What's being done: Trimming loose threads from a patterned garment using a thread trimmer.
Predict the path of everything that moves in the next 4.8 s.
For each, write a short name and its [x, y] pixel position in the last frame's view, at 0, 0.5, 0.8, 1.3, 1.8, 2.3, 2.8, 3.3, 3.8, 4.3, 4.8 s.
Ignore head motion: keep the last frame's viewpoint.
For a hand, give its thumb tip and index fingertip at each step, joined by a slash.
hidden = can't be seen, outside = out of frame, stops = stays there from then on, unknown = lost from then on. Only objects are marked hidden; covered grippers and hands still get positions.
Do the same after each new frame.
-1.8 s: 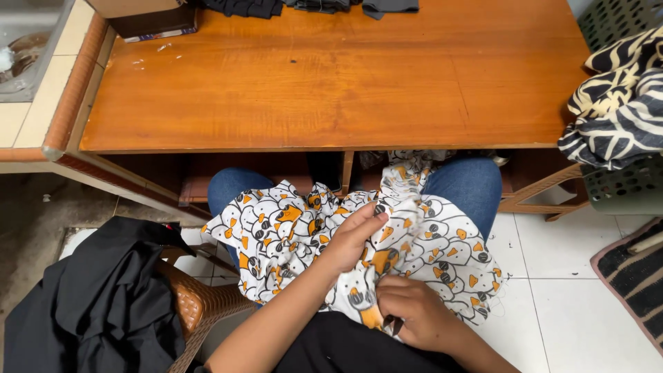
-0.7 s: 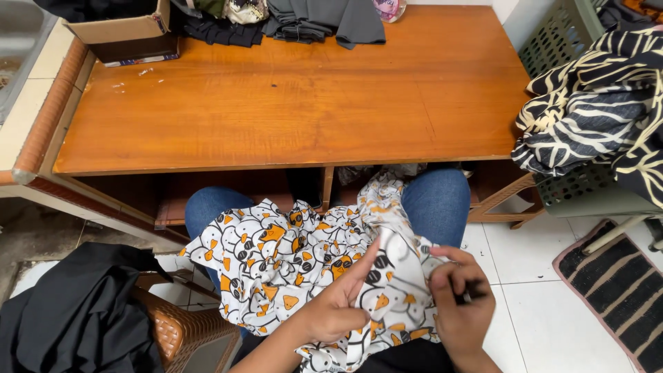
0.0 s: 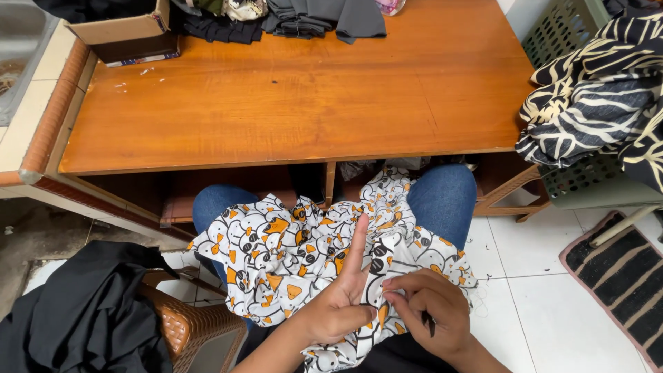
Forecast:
white duck-print garment: [326, 259] [325, 261] [324, 257] [319, 253] [322, 249] [332, 248] [337, 247] [336, 248] [336, 247] [335, 248] [335, 241]
black thread trimmer: [428, 321] [426, 323] [430, 326] [430, 314] [435, 290] [407, 283] [407, 292] [407, 293] [406, 294] [404, 292] [419, 281]
left hand: [376, 311]/[363, 219] [367, 312]/[372, 226] [391, 301]/[398, 270] [397, 295]/[399, 291] [387, 280]/[391, 280] [383, 270]/[388, 275] [393, 281]/[396, 286] [394, 281]/[397, 286] [393, 281]/[397, 286] [392, 279]/[396, 283] [366, 269]/[370, 274]
right hand: [389, 295]/[416, 318] [400, 299]/[420, 322] [410, 300]/[420, 320] [415, 291]/[420, 308] [426, 284]/[426, 286] [413, 282]/[405, 282] [405, 287]/[422, 308] [404, 288]/[424, 308] [404, 287]/[422, 308] [408, 284]/[419, 305] [402, 280]/[422, 282]

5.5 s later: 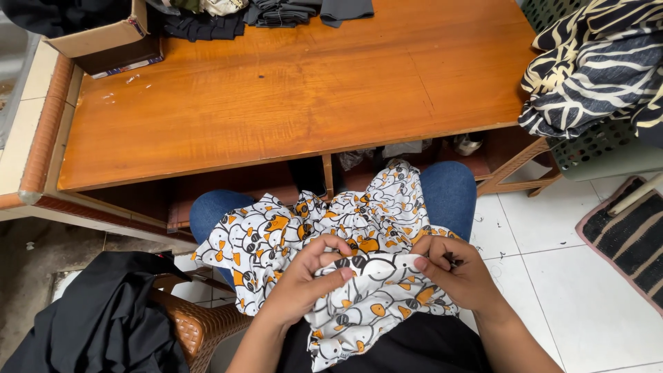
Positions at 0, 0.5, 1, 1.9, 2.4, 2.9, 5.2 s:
white duck-print garment: [337, 230] [338, 245] [341, 250] [341, 240] [344, 243] [340, 244] [327, 268]
black thread trimmer: [452, 260] [452, 281] [448, 282] [492, 251] [495, 231] [460, 296] [465, 279]
left hand: [351, 274]/[348, 258] [357, 302]/[364, 285] [388, 309]/[358, 323] [328, 295]/[364, 261] [385, 262]/[370, 272] [367, 249]/[392, 266] outside
right hand: [418, 261]/[449, 270] [411, 277]/[446, 289] [414, 305]/[443, 286] [456, 258]/[491, 258] [460, 228]/[488, 242] [412, 284]/[444, 293] [433, 303]/[468, 285]

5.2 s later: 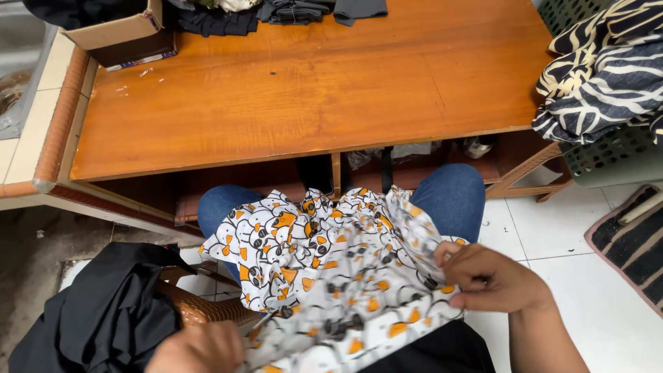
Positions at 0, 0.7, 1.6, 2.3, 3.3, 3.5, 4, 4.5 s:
white duck-print garment: [342, 264] [341, 260] [345, 240] [343, 254] [330, 255] [331, 254] [334, 253] [339, 255]
black thread trimmer: [481, 280] [525, 266] [546, 251] [500, 226] [439, 323] [451, 318] [492, 310] [452, 275]
left hand: outside/[184, 372] [160, 311]/[180, 342] [385, 269]/[351, 271] [378, 312]/[403, 260] [376, 283]/[388, 251] [377, 283]/[389, 252] [379, 283]/[392, 252] [380, 284]/[396, 254]
right hand: [447, 303]/[483, 286] [482, 280]/[518, 273] [500, 261]/[537, 259] [464, 221]/[499, 234] [400, 292]/[415, 300] [410, 290]/[431, 303] [446, 285]/[478, 302] [419, 267]/[448, 277]

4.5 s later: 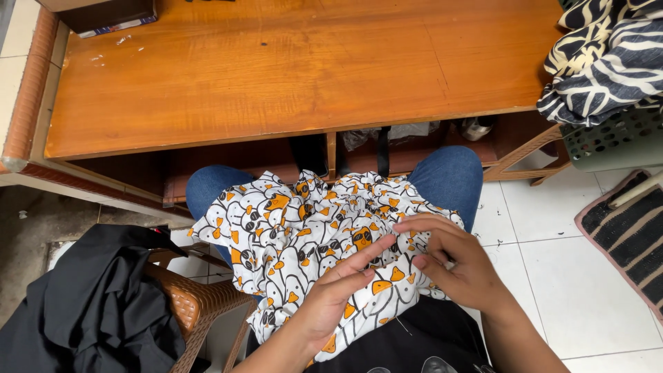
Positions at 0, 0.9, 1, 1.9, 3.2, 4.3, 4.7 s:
black thread trimmer: [450, 263] [463, 252] [463, 253] [398, 284] [391, 282] [403, 300] [451, 277]
left hand: [374, 272]/[391, 240] [381, 277]/[385, 274] [377, 276]/[380, 275] [375, 271]/[384, 259] [373, 267]/[385, 255] stops
right hand: [416, 255]/[445, 265] [423, 247]/[461, 256] [421, 247]/[459, 254] [399, 292]/[403, 272] [398, 287]/[394, 277] [370, 294]/[375, 267] [426, 264]/[424, 264]

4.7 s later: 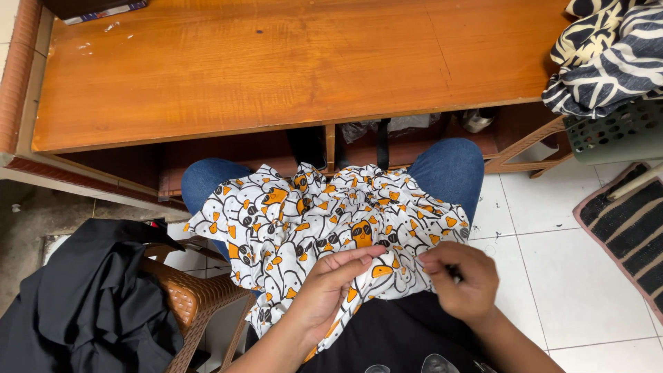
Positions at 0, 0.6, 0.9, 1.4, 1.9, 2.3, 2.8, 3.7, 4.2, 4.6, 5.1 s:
black thread trimmer: [454, 273] [437, 292] [488, 277] [435, 288] [456, 278] [422, 294] [443, 280] [433, 321] [446, 311] [419, 279] [392, 270]
left hand: [372, 262]/[382, 248] [369, 260]/[381, 246] [369, 259]/[381, 246] [370, 259]/[380, 245] [371, 259]/[382, 249] [370, 258]/[381, 248] [370, 259]/[381, 249] [379, 295]/[384, 275] [391, 283]/[391, 278] [372, 264]/[376, 260] [375, 269]/[380, 263]
right hand: [428, 259]/[425, 259] [414, 267]/[408, 274] [456, 258]/[459, 264] [429, 258]/[418, 271] [420, 259]/[418, 254] [408, 260]/[400, 266] [418, 266]/[417, 269] [395, 301]/[394, 303] [401, 308]/[401, 290] [402, 281]/[401, 267] [391, 273]/[396, 265]

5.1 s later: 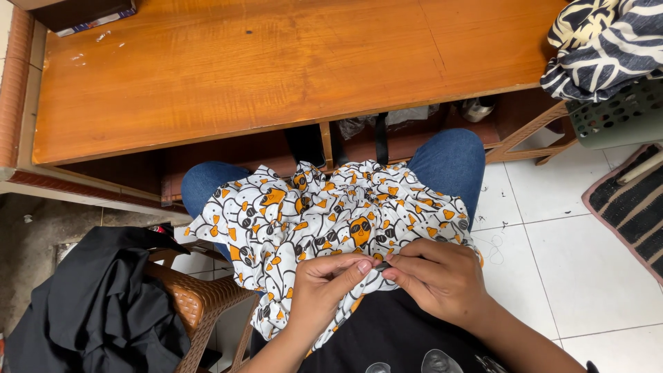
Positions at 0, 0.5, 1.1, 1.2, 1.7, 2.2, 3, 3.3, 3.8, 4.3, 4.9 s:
black thread trimmer: [385, 266] [383, 267] [382, 268] [382, 268] [380, 270] [423, 258] [452, 249] [445, 257] [455, 284] [435, 276] [454, 292]
left hand: [369, 266]/[375, 260] [371, 265]/[375, 259] [370, 266]/[375, 261] [370, 266]/[375, 263] [371, 266]/[376, 263] [365, 263]/[370, 259] [361, 254]/[364, 258] [402, 276]/[408, 271] [386, 264]/[393, 269] [382, 257]/[389, 256] [378, 251]/[387, 254]
right hand: [384, 270]/[389, 262] [382, 271]/[390, 265] [382, 270]/[387, 264] [381, 272]/[386, 265] [379, 273]/[381, 268] [413, 261]/[397, 249] [422, 249]/[428, 262] [412, 252]/[416, 259] [410, 279]/[411, 269] [406, 263]/[405, 267] [420, 289]/[429, 300]

